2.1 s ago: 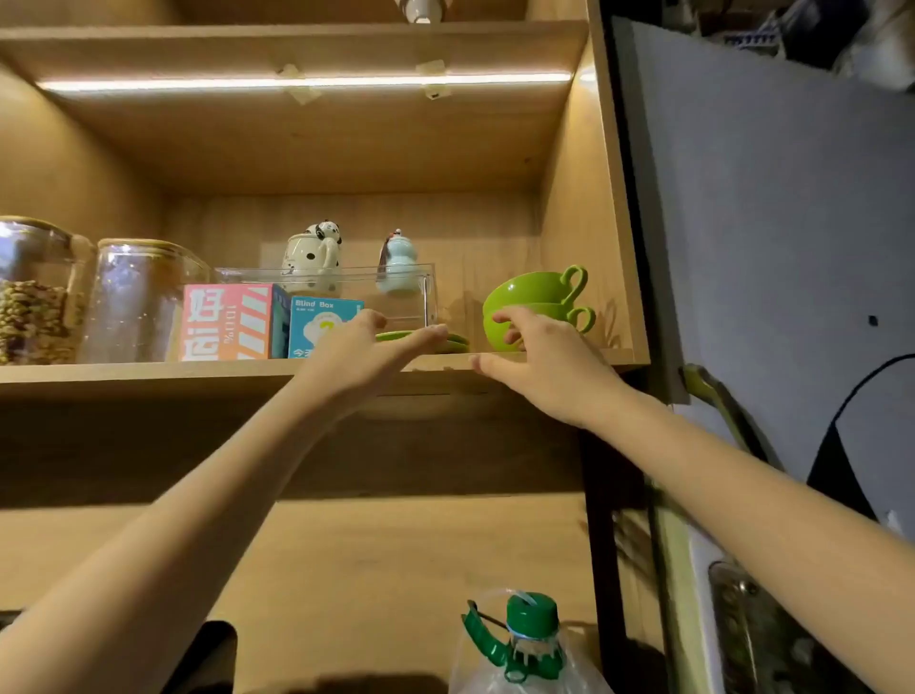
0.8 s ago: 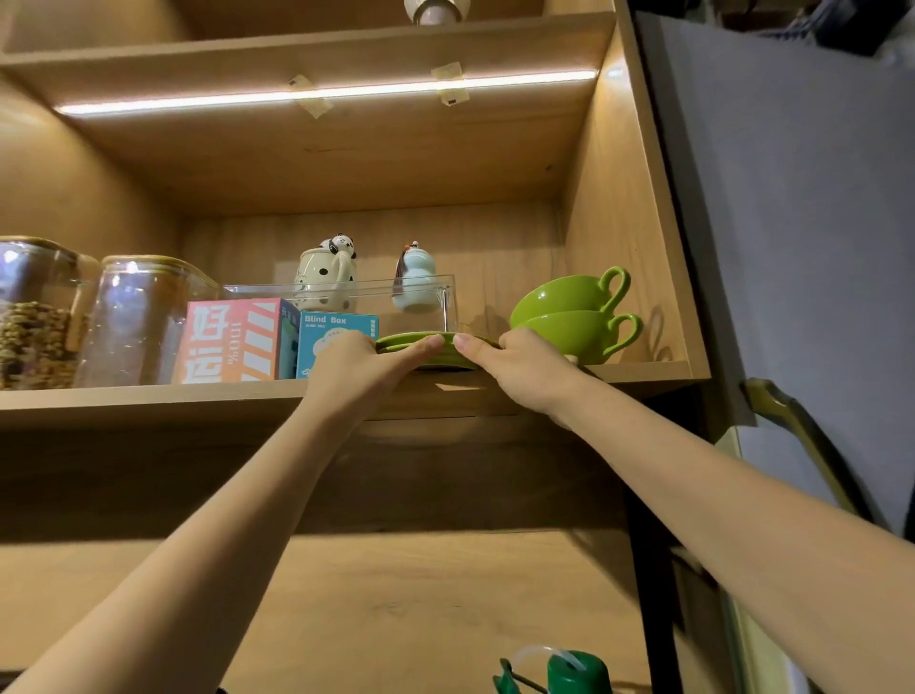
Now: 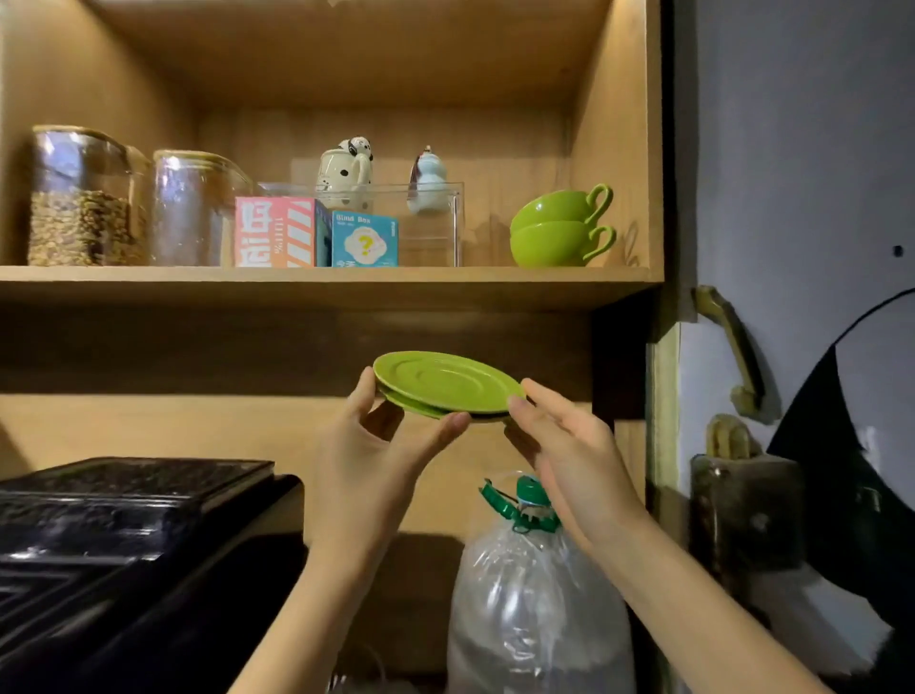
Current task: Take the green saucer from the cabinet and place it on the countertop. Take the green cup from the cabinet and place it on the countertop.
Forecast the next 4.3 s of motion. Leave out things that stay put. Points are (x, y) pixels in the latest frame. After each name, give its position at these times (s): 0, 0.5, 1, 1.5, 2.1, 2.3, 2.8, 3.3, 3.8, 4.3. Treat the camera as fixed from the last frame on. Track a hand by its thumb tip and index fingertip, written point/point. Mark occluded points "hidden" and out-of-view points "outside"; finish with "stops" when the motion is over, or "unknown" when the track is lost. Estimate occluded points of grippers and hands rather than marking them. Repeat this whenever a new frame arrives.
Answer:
green saucer: (449, 381) outside outside outside outside outside outside stops
green saucer: (446, 399) outside outside outside outside outside outside stops
left hand: (479, 422)/(436, 369) outside outside outside outside outside outside (527, 592)/(507, 554) (573, 324)/(541, 291) (558, 231)/(514, 259)
right hand: (506, 397)/(514, 380) outside outside outside outside outside outside (543, 559)/(530, 530) (605, 315)/(596, 290) (617, 214)/(617, 213)

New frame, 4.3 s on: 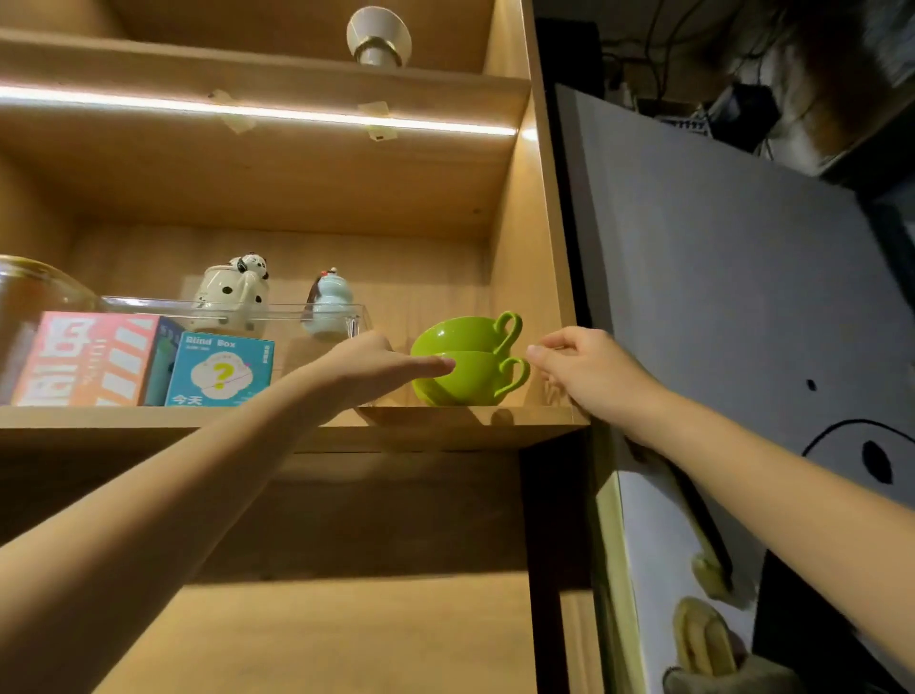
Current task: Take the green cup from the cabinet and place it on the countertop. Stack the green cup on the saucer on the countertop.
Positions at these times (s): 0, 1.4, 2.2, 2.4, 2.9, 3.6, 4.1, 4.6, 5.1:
green cup: (459, 338) (460, 320) outside outside hidden hidden hidden hidden hidden
green cup: (460, 378) (462, 392) outside hidden hidden hidden hidden hidden hidden
left hand: (456, 360)/(408, 393) (493, 359)/(421, 374) outside unknown
right hand: (524, 343)/(527, 341) (551, 361)/(536, 375) outside unknown

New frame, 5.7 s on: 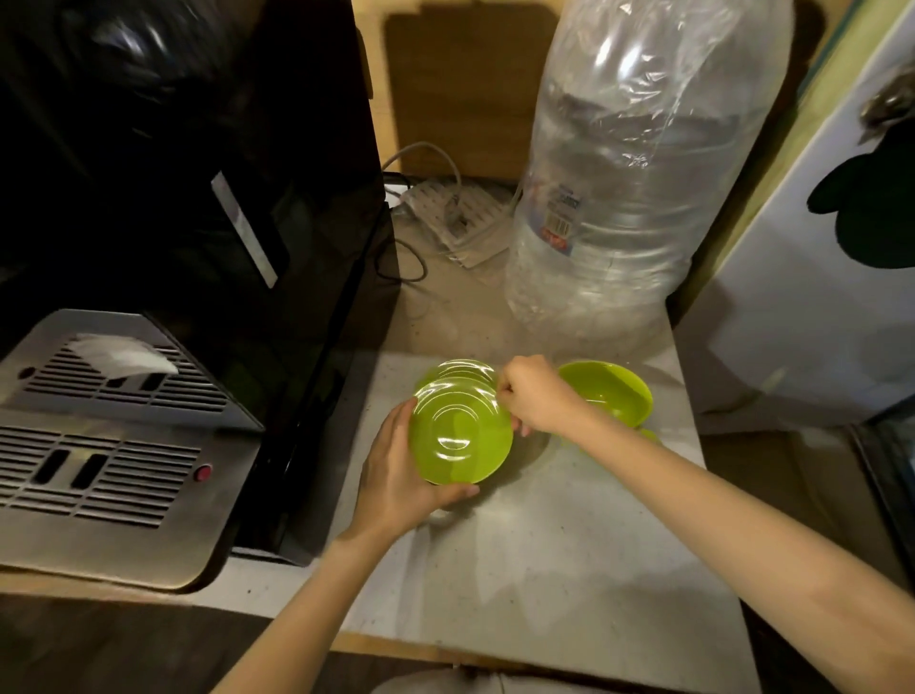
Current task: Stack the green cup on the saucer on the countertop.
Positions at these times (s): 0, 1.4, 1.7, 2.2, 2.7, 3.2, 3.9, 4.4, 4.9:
green saucer: (460, 432) (450, 516) stops
green cup: (603, 396) (603, 396) (601, 401) (600, 398) (549, 354) (474, 377) (469, 385) stops
green cup: (606, 424) (606, 424) (606, 424) (606, 424) (606, 424) (606, 424) (606, 424) (606, 424) (606, 405)
left hand: (481, 492)/(417, 395) (563, 478)/(507, 381) (623, 468)/(570, 359) (611, 452)/(578, 362) (562, 406)/(526, 311) (478, 430)/(452, 338) (479, 437)/(448, 345) (554, 416)/(514, 324) (602, 468)/(585, 358)
right hand: (510, 394)/(511, 417) (561, 413)/(556, 393) (641, 417)/(653, 412) (640, 424)/(634, 447) (592, 377)/(588, 396) (506, 407)/(504, 420) (505, 411)/(501, 422) (556, 394)/(549, 388) (634, 428)/(644, 403)

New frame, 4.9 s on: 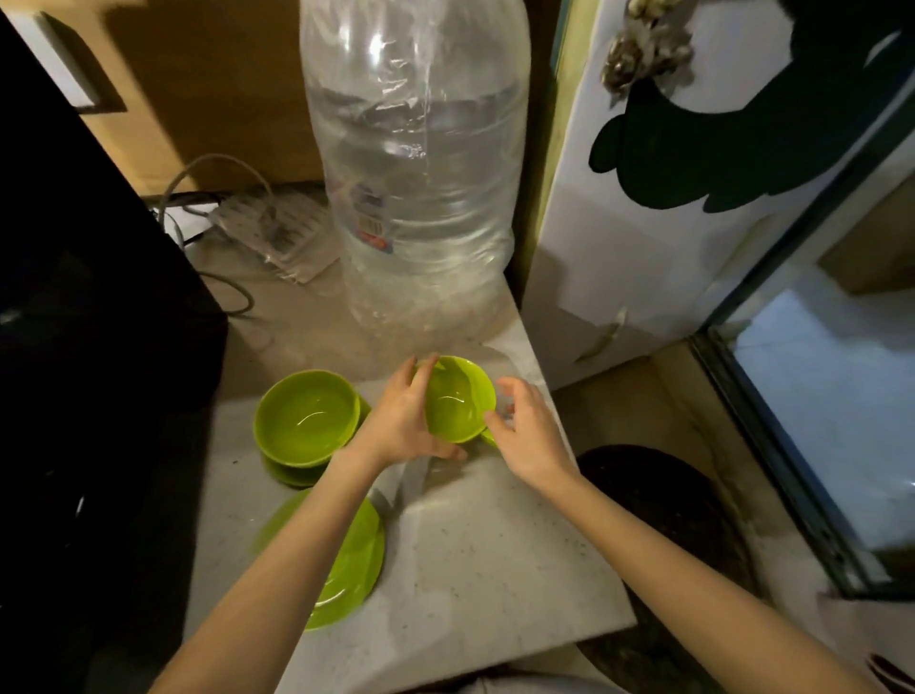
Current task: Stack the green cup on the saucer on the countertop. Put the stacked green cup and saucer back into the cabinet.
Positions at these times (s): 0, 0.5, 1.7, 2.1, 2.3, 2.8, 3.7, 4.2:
green saucer: (320, 558) (320, 558) (320, 558) (320, 558) (320, 558) (320, 558) (343, 537) (386, 338)
green cup: (453, 399) (454, 398) (302, 552) (314, 544) (313, 546) (316, 537) (332, 499) (375, 266)
left hand: (465, 461)/(430, 354) (464, 455)/(434, 350) (344, 616)/(277, 520) (351, 614)/(289, 516) (350, 615)/(286, 513) (227, 588)/(249, 586) (280, 556)/(287, 559) (302, 329)/(303, 337)
right hand: (485, 413)/(493, 384) (483, 422)/(484, 443) (348, 560)/(370, 584) (354, 559)/(380, 576) (356, 558)/(380, 582) (382, 492)/(373, 508) (398, 491)/(395, 482) (480, 281)/(468, 293)

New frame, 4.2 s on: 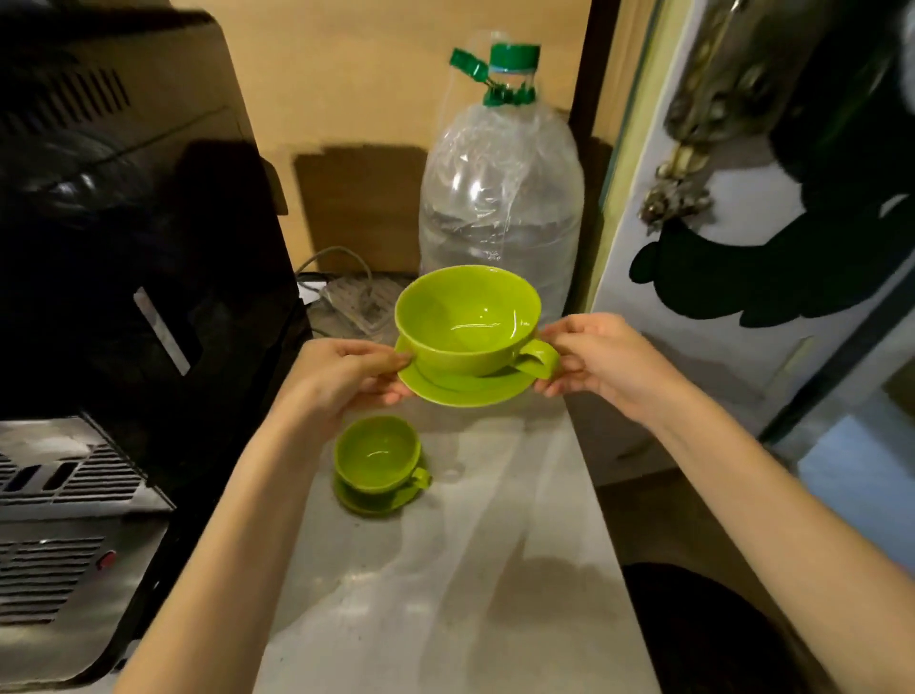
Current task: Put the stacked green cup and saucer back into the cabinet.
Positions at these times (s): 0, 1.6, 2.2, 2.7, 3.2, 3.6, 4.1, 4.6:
green saucer: (466, 372) outside outside outside outside outside outside outside
green cup: (467, 321) outside outside outside outside outside outside outside
right hand: (537, 340)/(528, 346) outside outside outside outside outside outside outside

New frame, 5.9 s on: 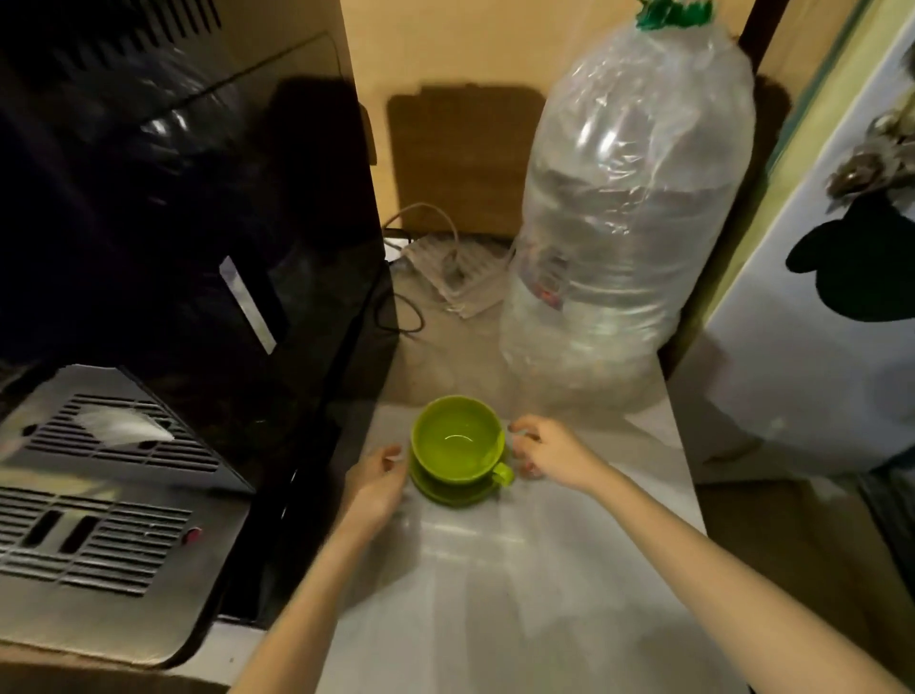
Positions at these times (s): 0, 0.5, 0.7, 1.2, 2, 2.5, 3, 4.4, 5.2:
green saucer: (456, 464) (457, 469) (457, 469) (474, 406) outside hidden hidden hidden hidden
green cup: (457, 439) (457, 442) (457, 443) (474, 373) outside hidden hidden hidden hidden
left hand: (404, 459)/(399, 445) (411, 472)/(418, 474) (414, 472)/(417, 475) (420, 407)/(429, 403) outside/(544, 4) unknown
right hand: (511, 437)/(503, 436) (507, 453)/(502, 453) (509, 451)/(502, 454) (527, 385)/(526, 382) outside unknown

